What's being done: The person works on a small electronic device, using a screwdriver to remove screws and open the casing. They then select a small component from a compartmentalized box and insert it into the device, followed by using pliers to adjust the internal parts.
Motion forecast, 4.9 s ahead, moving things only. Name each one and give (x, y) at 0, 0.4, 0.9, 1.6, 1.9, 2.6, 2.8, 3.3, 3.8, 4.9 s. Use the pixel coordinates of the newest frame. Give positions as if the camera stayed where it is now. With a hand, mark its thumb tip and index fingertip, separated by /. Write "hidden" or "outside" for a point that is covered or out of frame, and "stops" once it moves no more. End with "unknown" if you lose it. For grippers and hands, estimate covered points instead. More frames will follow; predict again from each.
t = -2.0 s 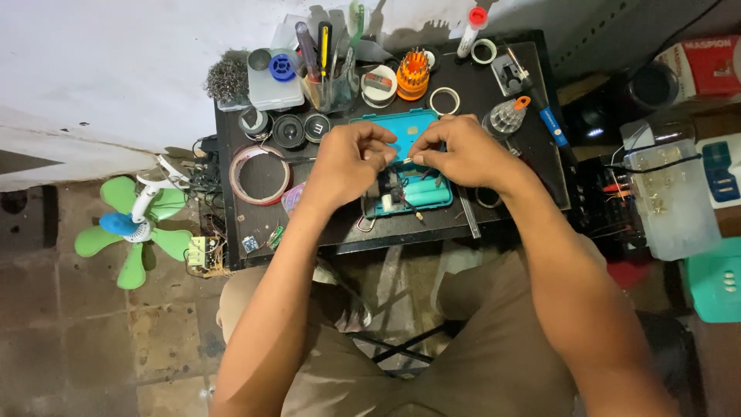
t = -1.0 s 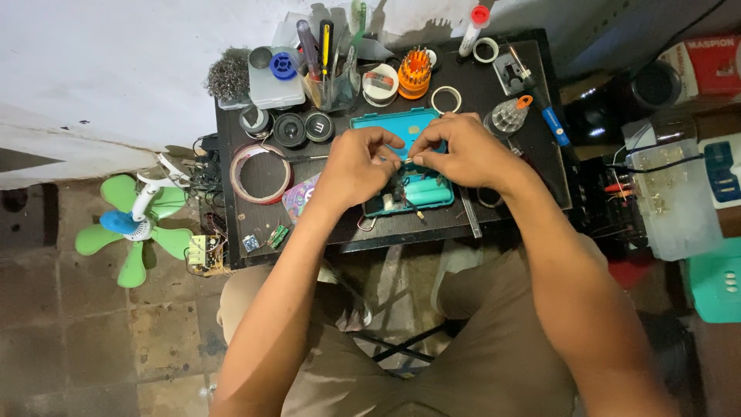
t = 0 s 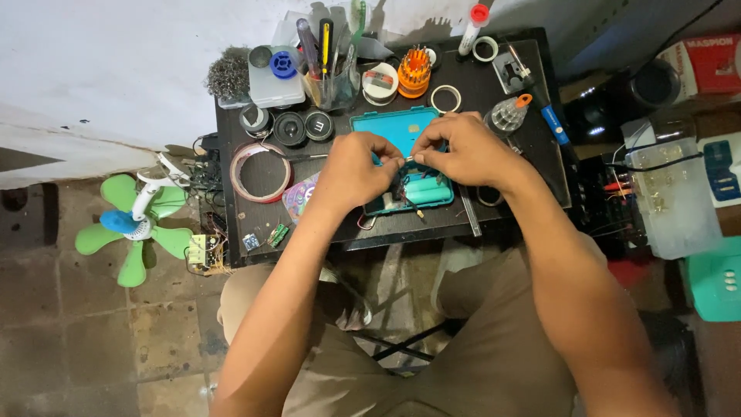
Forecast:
left hand: (390, 159)/(400, 157) (395, 159)/(398, 166) (392, 153)/(399, 167) (389, 158)/(402, 157) (388, 165)/(400, 157) (412, 189)/(413, 185) (410, 181)/(410, 181) (409, 175)/(409, 179) (408, 177)/(409, 180) (402, 174)/(410, 175)
right hand: (417, 159)/(417, 162) (417, 159)/(419, 162) (416, 157)/(419, 160) (418, 153)/(417, 149) (451, 129)/(441, 128) (442, 168)/(433, 164) (441, 170)/(434, 168) (441, 173)/(434, 169) (438, 172)/(438, 172) (435, 167)/(433, 166)

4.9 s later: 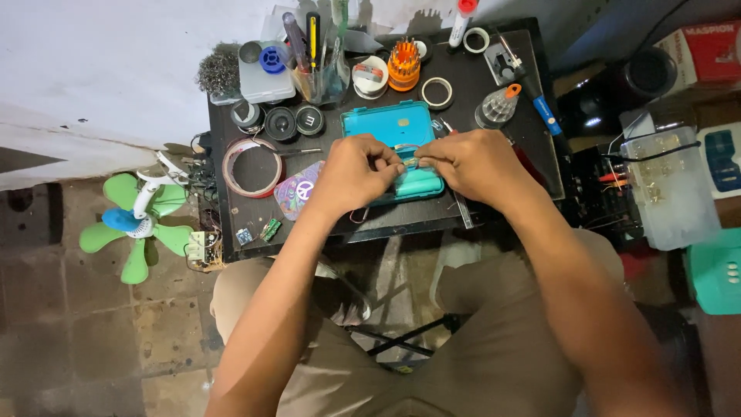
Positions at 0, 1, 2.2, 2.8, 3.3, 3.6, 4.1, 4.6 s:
clear plastic compartment box of connectors: (673, 186) (673, 186) (673, 186) (673, 186) (670, 188) (659, 183) (737, 239) (579, 233)
left hand: (390, 166)/(397, 167) (379, 166)/(393, 172) (395, 162)/(396, 174) (397, 169)/(396, 174) (382, 128)/(378, 143) (375, 125)/(371, 138) (348, 131)/(346, 151) (397, 256)/(396, 236)
right hand: (423, 159)/(421, 158) (417, 163)/(408, 153) (407, 159)/(419, 169) (414, 166)/(418, 172) (646, 193)/(710, 167) (644, 205)/(710, 164) (707, 250)/outside (592, 307)/(617, 207)

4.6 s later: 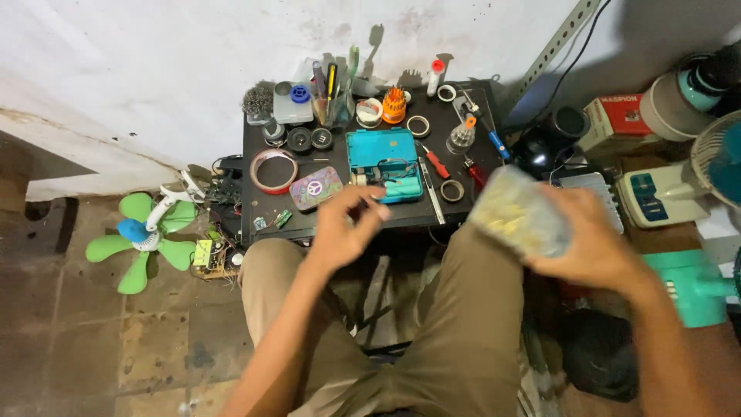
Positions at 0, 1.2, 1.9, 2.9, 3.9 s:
clear plastic compartment box of connectors: (521, 215) (362, 232) (402, 246) (396, 252) (388, 249)
left hand: (385, 209)/(385, 198) (317, 232)/(360, 214) (357, 244)/(398, 219) (337, 237)/(394, 209) (340, 233)/(386, 207)
right hand: (532, 266)/(540, 188) (353, 262)/(368, 230) (384, 277)/(381, 243) (479, 203)/(470, 192) (412, 248)/(414, 246)

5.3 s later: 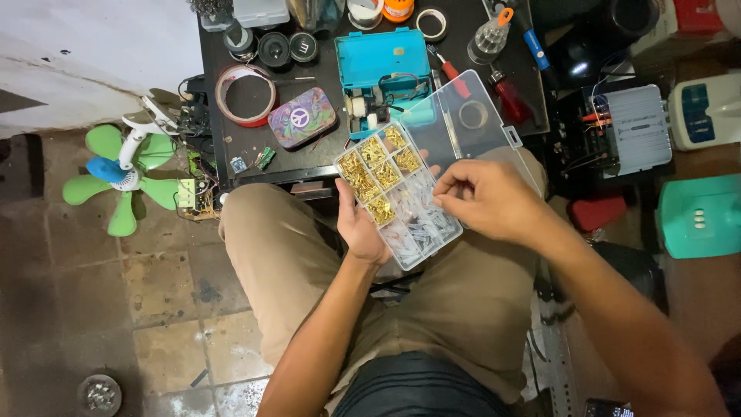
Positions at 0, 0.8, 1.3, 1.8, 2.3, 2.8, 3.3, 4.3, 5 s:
clear plastic compartment box of connectors: (398, 196) (396, 194) (397, 198) (493, 179) (623, 126) (648, 135) (654, 133) (636, 127) (636, 127)
small clear connector sleeve: (438, 196) (425, 183) (426, 199) (603, 153) outside hidden hidden (440, 81) (410, 78)
left hand: (336, 179)/(393, 142) (333, 181)/(390, 143) (341, 180)/(393, 146) (440, 145)/(518, 126) (608, 73)/(638, 70) (667, 137)/(642, 121) (669, 162)/(635, 121) (396, 109)/(393, 107) (388, 84)/(390, 84)
right hand: (441, 201)/(440, 196) (434, 193)/(430, 185) (430, 205)/(430, 201) (611, 150)/(623, 149) outside outside outside (445, 85)/(445, 70) (418, 80)/(416, 62)

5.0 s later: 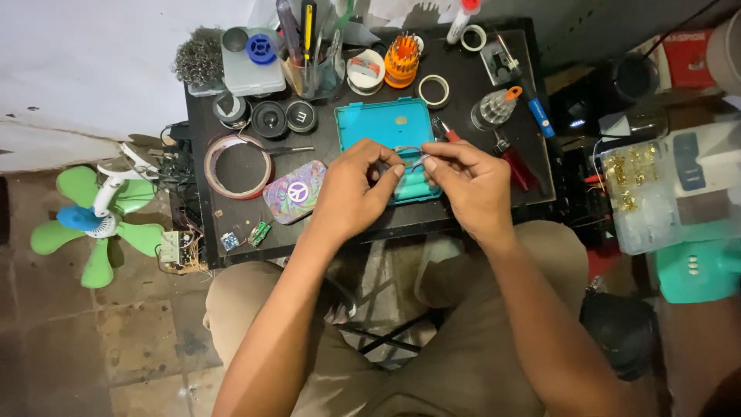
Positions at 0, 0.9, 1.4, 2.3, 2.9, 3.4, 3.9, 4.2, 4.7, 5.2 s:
left hand: (396, 169)/(398, 169) (424, 169)/(425, 154) (402, 159)/(411, 153) (408, 164)/(415, 157) (398, 156)/(403, 136) (413, 197)/(414, 186) (404, 169)/(406, 169) (406, 167)/(408, 171) (402, 165)/(403, 171) (405, 173)/(404, 179)
right hand: (428, 163)/(425, 146) (427, 164)/(425, 152) (433, 162)/(429, 157) (424, 162)/(425, 164) (441, 157)/(430, 145) (438, 165)/(435, 157) (436, 168)/(431, 158) (433, 168)/(428, 159) (421, 166)/(420, 160) (420, 173)/(419, 165)

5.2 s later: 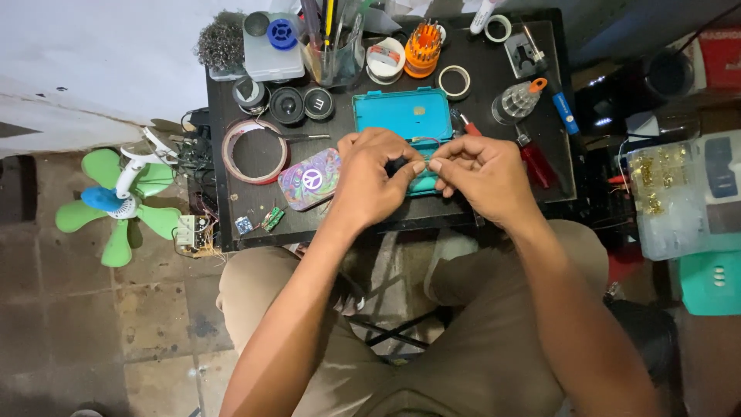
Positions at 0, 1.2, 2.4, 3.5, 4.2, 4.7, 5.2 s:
left hand: (421, 163)/(419, 168) (414, 160)/(420, 163) (415, 162)/(419, 156) (382, 140)/(380, 132) (373, 152)/(378, 152) (377, 151)/(382, 149) (378, 152)/(384, 150)
right hand: (437, 164)/(435, 156) (436, 159)/(435, 156) (430, 144)/(426, 134) (399, 152)/(397, 147) (394, 154)/(391, 154) stops

